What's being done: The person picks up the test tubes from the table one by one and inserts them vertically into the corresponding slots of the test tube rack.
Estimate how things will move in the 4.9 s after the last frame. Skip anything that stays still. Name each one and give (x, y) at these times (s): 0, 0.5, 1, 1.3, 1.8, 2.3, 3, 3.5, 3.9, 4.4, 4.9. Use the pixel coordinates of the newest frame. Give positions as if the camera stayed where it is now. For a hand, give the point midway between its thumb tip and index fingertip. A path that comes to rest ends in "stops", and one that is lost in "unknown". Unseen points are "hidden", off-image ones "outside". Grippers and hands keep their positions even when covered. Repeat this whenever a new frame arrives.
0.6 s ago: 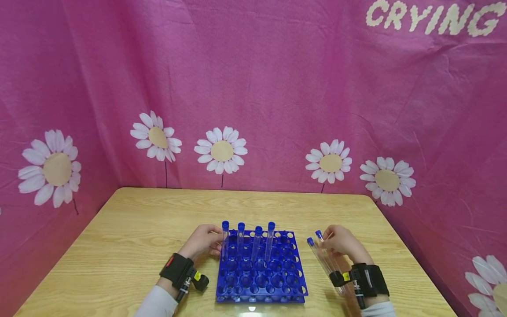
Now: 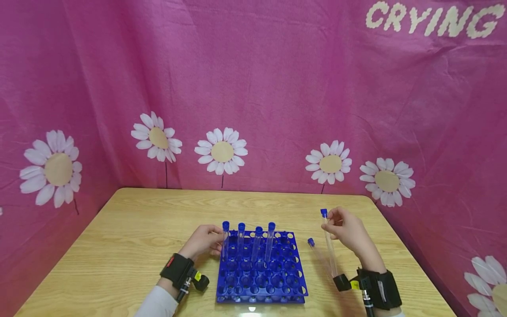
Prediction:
clear test tube with blue cap: (330, 244) (312, 231) (296, 235) (291, 238) (285, 245) stops
right hand: (325, 220) (317, 215) (301, 220) (296, 222) (289, 230) (289, 232) (304, 222) (311, 230) (315, 236) (318, 241) (318, 246)

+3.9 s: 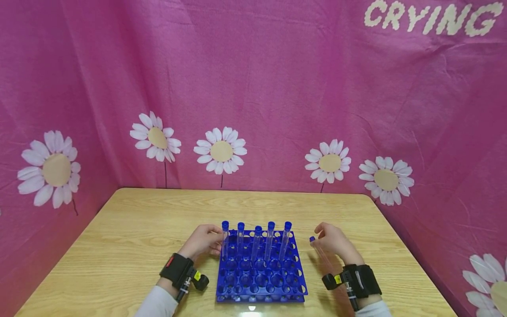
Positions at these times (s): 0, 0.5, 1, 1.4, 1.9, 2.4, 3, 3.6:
clear test tube with blue cap: (325, 263) (324, 263) (326, 263) (327, 259) (325, 248) (316, 236) (303, 240) hidden
right hand: (315, 236) (317, 240) (317, 245) (319, 238) (323, 224) (321, 218) (309, 223) unknown

